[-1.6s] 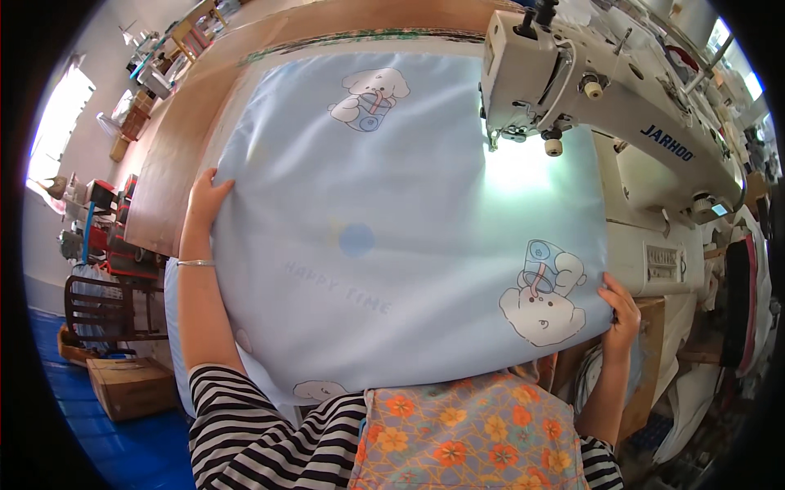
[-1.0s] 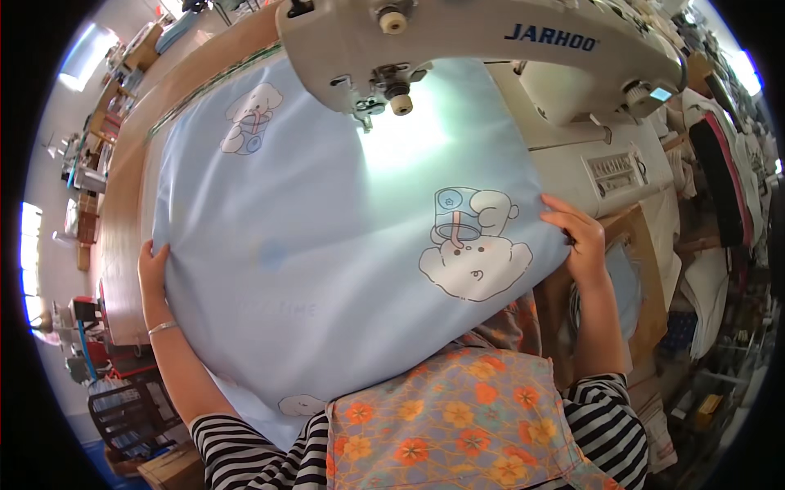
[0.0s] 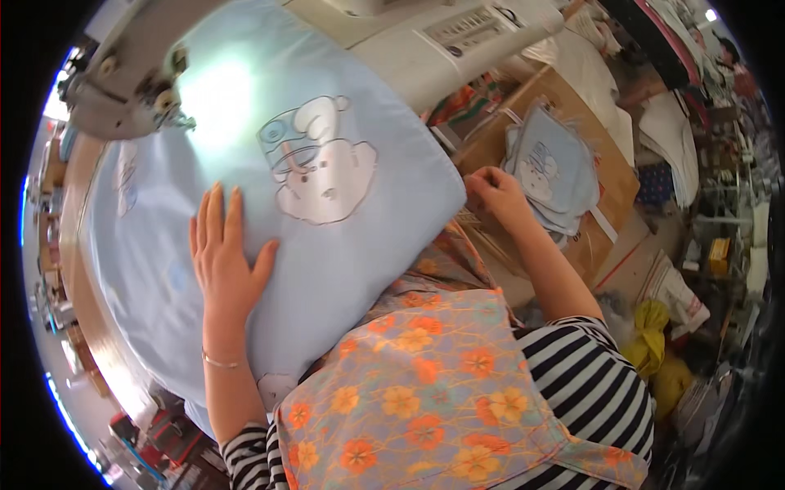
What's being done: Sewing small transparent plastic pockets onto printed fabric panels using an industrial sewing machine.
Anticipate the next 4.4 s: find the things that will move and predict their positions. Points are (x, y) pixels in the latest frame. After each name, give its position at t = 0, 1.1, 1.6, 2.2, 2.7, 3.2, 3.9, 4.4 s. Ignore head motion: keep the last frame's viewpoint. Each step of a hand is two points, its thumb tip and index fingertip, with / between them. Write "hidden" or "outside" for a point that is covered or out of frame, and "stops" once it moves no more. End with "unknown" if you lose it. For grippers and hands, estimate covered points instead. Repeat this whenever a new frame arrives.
small puppy-print pocket with gray trim: (552, 165) (503, 169) (248, 282) (257, 296) (247, 317) (246, 322) (195, 236) (196, 230)
small dark metal thread snips: hidden hidden hidden hidden (259, 202) (243, 187) (228, 125) (251, 128)
left hand: (264, 243)/(237, 190) (301, 258)/(278, 201) (200, 250)/(158, 228) (225, 200)/(226, 191) (215, 225)/(218, 219) (217, 244)/(213, 231) (229, 158)/(213, 138) (229, 149)/(212, 136)
right hand: (472, 186)/(475, 184) (497, 119)/(492, 118) (292, 224)/(267, 210) (267, 189)/(257, 190) (230, 212)/(219, 206) (233, 218)/(234, 212) (228, 124)/(221, 120) (252, 127)/(232, 126)

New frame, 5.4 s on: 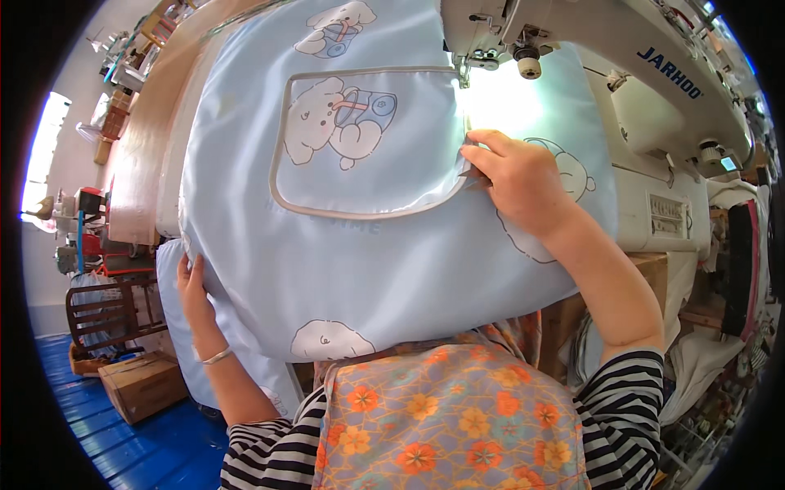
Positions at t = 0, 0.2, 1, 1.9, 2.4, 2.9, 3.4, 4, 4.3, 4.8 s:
large light blue puppy-print fabric panel: (380, 165) (385, 148) (376, 142) (386, 145) (391, 143) (390, 123) (388, 111) (397, 117) (399, 125) (392, 128)
small puppy-print pocket with gray trim: (368, 138) (371, 125) (370, 120) (369, 123) (378, 120) (373, 99) (373, 77) (367, 79) (364, 88) (360, 91)
small dark metal thread snips: (477, 175) (477, 166) (488, 192) (614, 266) (587, 304) (581, 299) (554, 304) (620, 253) (654, 219) (653, 246)
left hand: (195, 254)/(186, 245) (189, 239)/(176, 226) (301, 196)/(308, 175) (453, 174)/(467, 137) (453, 171)/(471, 143) (450, 140)/(464, 124) (443, 110)/(456, 102) (441, 110)/(459, 99) (447, 107)/(458, 92) (463, 99)/(462, 77)
right hand: (494, 174)/(470, 153) (493, 167)/(470, 146) (497, 183)/(473, 163) (593, 252)/(603, 239) (565, 296)/(572, 293) (560, 293)/(565, 292) (538, 300)/(544, 293) (593, 282)/(608, 271) (639, 209)/(659, 192) (638, 224)/(647, 214)

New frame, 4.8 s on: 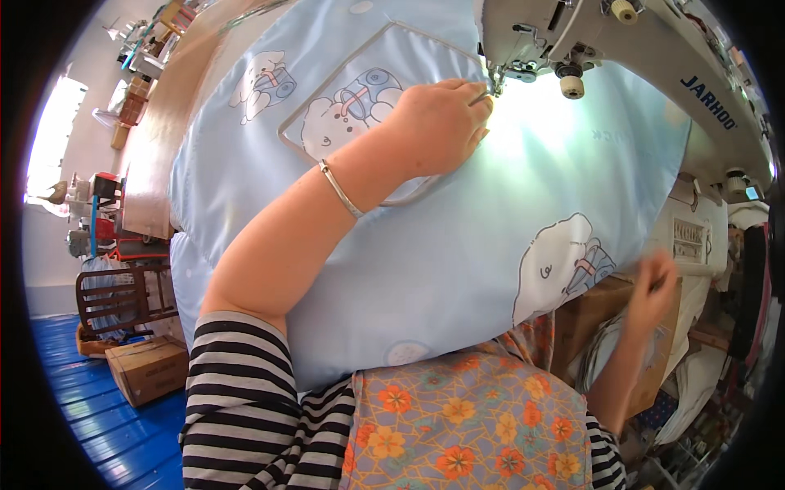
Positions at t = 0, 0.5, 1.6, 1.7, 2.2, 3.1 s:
large light blue puppy-print fabric panel: (411, 141) (424, 153) (424, 155) (426, 154) (425, 150) (418, 131)
small puppy-print pocket with gray trim: (380, 113) (392, 114) (410, 113) (408, 110) (408, 110) (398, 92)
small dark metal thread snips: (656, 283) (621, 330) hidden hidden (598, 358) (665, 293)
left hand: (483, 127)/(483, 103) (487, 125)/(487, 103) (486, 145)/(494, 113) (483, 154)/(491, 123) (481, 160)/(493, 136) (459, 131)/(478, 118)
right hand: (645, 260)/(655, 250) (590, 327)/(602, 327) (585, 311)/(585, 300) (563, 320)/(562, 309) (586, 335)/(588, 347) (655, 268)/(666, 264)

